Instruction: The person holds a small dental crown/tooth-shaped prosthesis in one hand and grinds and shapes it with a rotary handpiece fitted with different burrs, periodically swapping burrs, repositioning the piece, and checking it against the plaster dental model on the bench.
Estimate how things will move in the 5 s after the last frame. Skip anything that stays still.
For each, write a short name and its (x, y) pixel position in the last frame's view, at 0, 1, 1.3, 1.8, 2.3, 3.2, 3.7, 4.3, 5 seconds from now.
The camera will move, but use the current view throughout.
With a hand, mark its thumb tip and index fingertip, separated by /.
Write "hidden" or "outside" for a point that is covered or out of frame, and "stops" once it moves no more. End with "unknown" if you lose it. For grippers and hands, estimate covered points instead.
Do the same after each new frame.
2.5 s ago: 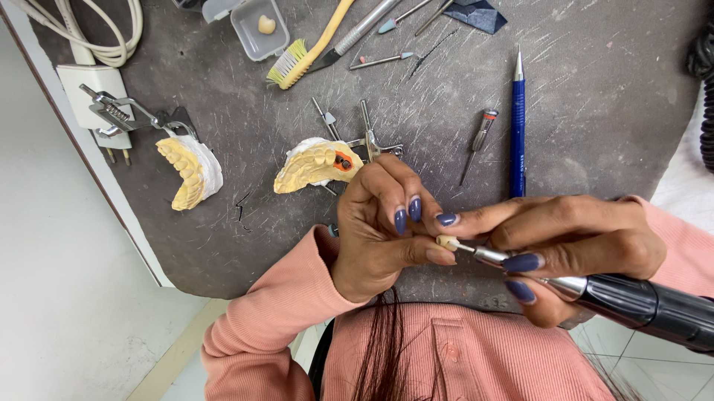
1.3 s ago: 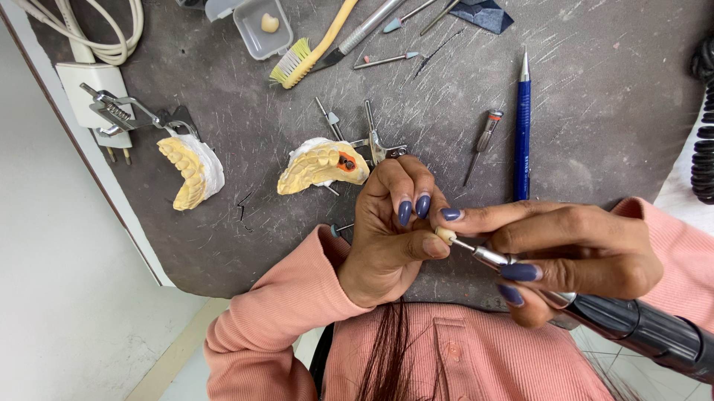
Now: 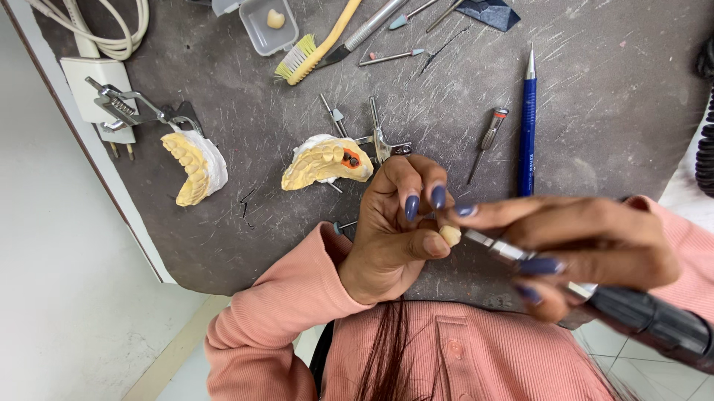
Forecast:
black and silver rotary handpiece: (608, 302) (599, 263) (601, 251) (596, 254) (594, 257) (601, 250) (534, 203) (502, 126) (493, 185)
small ivory dental crown: (450, 235) (454, 212) (452, 207) (456, 224) (460, 232) (457, 220) (446, 182) hidden hidden
left hand: (442, 245)/(409, 208) (443, 221)/(412, 176) (439, 218)/(406, 178) (442, 208)/(436, 180) (445, 221)/(447, 184) (447, 221)/(444, 171) (430, 171)/(450, 143) (438, 147)/(451, 111) (436, 217)/(447, 193)
right hand: (526, 282)/(527, 255) (492, 268)/(497, 244) (495, 245)/(511, 219) (509, 248)/(535, 225) (504, 252)/(522, 234) (524, 261)/(523, 224) (449, 245)/(510, 47) (570, 295)/(578, 286) (560, 275)/(617, 269)

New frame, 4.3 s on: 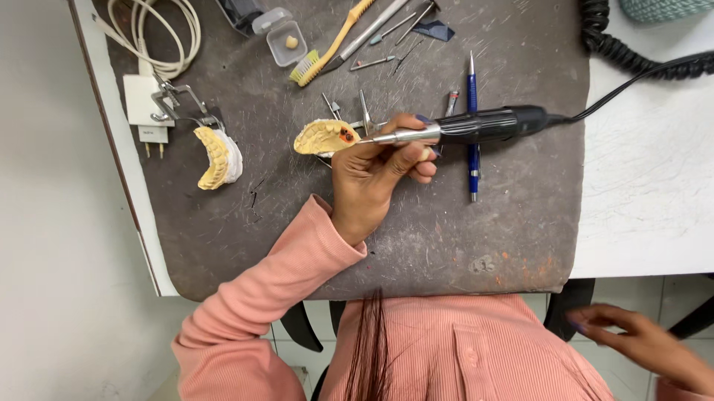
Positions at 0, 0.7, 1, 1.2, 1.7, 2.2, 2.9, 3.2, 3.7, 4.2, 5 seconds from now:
black and silver rotary handpiece: (463, 129) (465, 183) (465, 174) (469, 153) (467, 171) (465, 151) (556, 111) (579, 76) (558, 79) (560, 108) (567, 150)
small ivory dental crown: hidden hidden hidden hidden hidden hidden (396, 194) (393, 177) (405, 189) (404, 187) (413, 195)
blue mechanical pencil: (473, 128) (473, 128) (473, 128) (473, 128) (473, 128) (473, 128) (456, 120) (465, 104) stops
left hand: (415, 150)/(422, 124) (422, 217)/(428, 194) (422, 208)/(429, 191) (421, 188)/(426, 162) (424, 208)/(428, 179) (415, 190)/(418, 169) (382, 191)/(389, 178) (383, 185)/(386, 165) (388, 188)/(399, 180) (403, 203)/(393, 183) (412, 213)/(391, 187)
right hand: (566, 322)/(572, 315) (553, 305)/(604, 295) (560, 261)/(595, 250) (570, 263)/(625, 248) (568, 267)/(619, 248) (534, 248)/(477, 212) (489, 108)/(538, 60) (540, 73)/(566, 29) (517, 78)/(528, 43) (515, 115)/(528, 85) (501, 160)/(504, 129)

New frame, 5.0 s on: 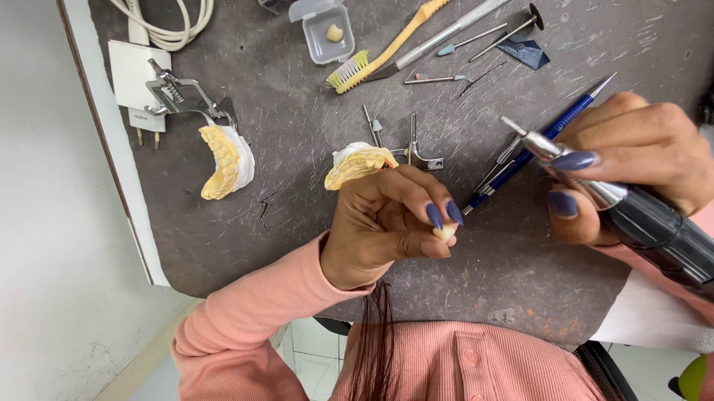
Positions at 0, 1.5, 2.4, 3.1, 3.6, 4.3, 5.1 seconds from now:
black and silver rotary handpiece: (630, 212) (603, 265) (635, 166) (618, 264) (613, 279) (606, 285) (600, 302)
small ivory dental crown: (445, 232) (454, 214) (433, 243) (473, 224) (463, 232) (459, 230) (456, 233)
left hand: (439, 249)/(423, 219) (446, 225)/(411, 193) (419, 246)/(418, 225) (461, 232)/(426, 197) (452, 233)/(410, 190) (452, 237)/(409, 194) (450, 238)/(402, 205)
right hand: (545, 198)/(562, 170) (532, 273)/(541, 237) (560, 129)/(601, 102) (534, 251)/(551, 223) (540, 262)/(534, 248) (527, 270)/(523, 243) (512, 274)/(519, 252)

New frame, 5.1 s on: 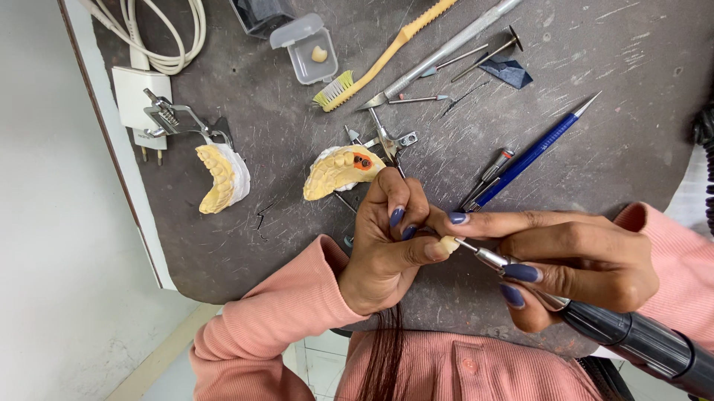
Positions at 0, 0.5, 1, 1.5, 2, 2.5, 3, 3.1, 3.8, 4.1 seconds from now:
black and silver rotary handpiece: (589, 319) (582, 322) (581, 326) (575, 327) (569, 332) (568, 331) (586, 314) (600, 297) (589, 306) (589, 308)
small ivory dental crown: (448, 244) (450, 243) (448, 242) (449, 240) (446, 243) (446, 242) (444, 233) (445, 229) (449, 244) (448, 248)
left hand: (442, 249)/(397, 214) (443, 250)/(402, 215) (444, 247)/(402, 215) (443, 246)/(401, 217) (441, 248)/(399, 217) (440, 246)/(399, 220) (433, 240)/(408, 197) (430, 237)/(415, 196) (440, 250)/(402, 183) (440, 253)/(402, 186)
right hand: (502, 287)/(510, 265) (501, 290)/(513, 270) (511, 282)/(514, 269) (523, 284)/(515, 270) (519, 287)/(510, 270) (512, 288)/(502, 265) (508, 287)/(512, 267) (516, 279)/(523, 252) (510, 274)/(525, 258) (510, 280)/(528, 259)

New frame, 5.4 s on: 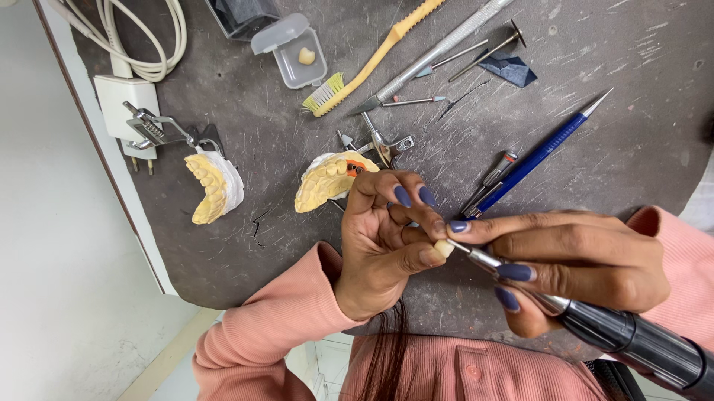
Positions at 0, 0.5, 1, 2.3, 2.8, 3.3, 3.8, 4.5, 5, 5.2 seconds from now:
black and silver rotary handpiece: (583, 320) (590, 317) (597, 313) (605, 261) (599, 274) (595, 298) (599, 295) (587, 294) (583, 303) (586, 302)
small ivory dental crown: (443, 248) (442, 246) (439, 237) (453, 243) (449, 241) (447, 245) (446, 244) (443, 232) stops
left hand: (437, 251)/(400, 192) (434, 253)/(406, 202) (430, 248)/(396, 227) (447, 251)/(409, 202) (446, 250)/(408, 210) (440, 253)/(409, 211) (440, 251)/(406, 208) (443, 240)/(404, 199) stops
right hand: (511, 306)/(529, 268) (515, 304)/(516, 258) (514, 289)/(520, 263) (531, 262)/(542, 237) (523, 273)/(532, 246) (513, 283)/(520, 255) (517, 285)/(524, 255) (500, 267)/(529, 239) (498, 275)/(506, 251) (509, 275)/(502, 255)

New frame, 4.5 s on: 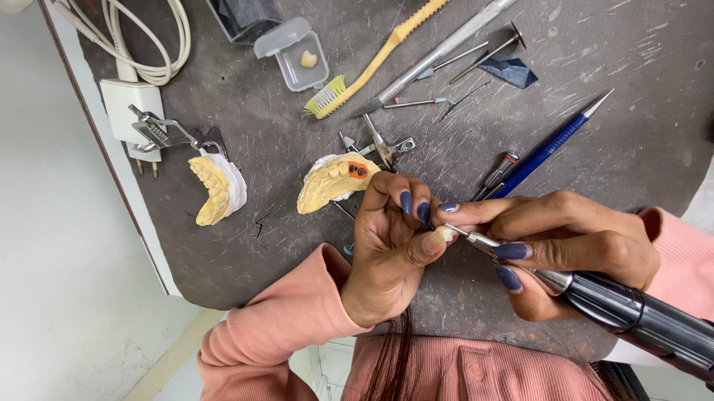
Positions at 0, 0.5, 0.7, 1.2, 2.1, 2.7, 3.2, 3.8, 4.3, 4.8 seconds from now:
black and silver rotary handpiece: (589, 295) (585, 305) (588, 304) (582, 310) (588, 303) (589, 301) (591, 303) stops
small ivory dental crown: (444, 234) (445, 236) (445, 234) (446, 235) (445, 239) (444, 245) (444, 247) stops
left hand: (444, 242)/(405, 200) (440, 244)/(403, 204) (444, 242)/(405, 203) (444, 241)/(406, 205) (441, 246)/(404, 206) (441, 252)/(403, 208) (440, 254)/(401, 213) stops
right hand: (502, 269)/(530, 240) (499, 277)/(508, 252) (511, 276)/(504, 256) (499, 279)/(514, 256) (510, 278)/(524, 251) (510, 275)/(531, 250) (508, 279)/(527, 253) (520, 279)/(528, 259) stops

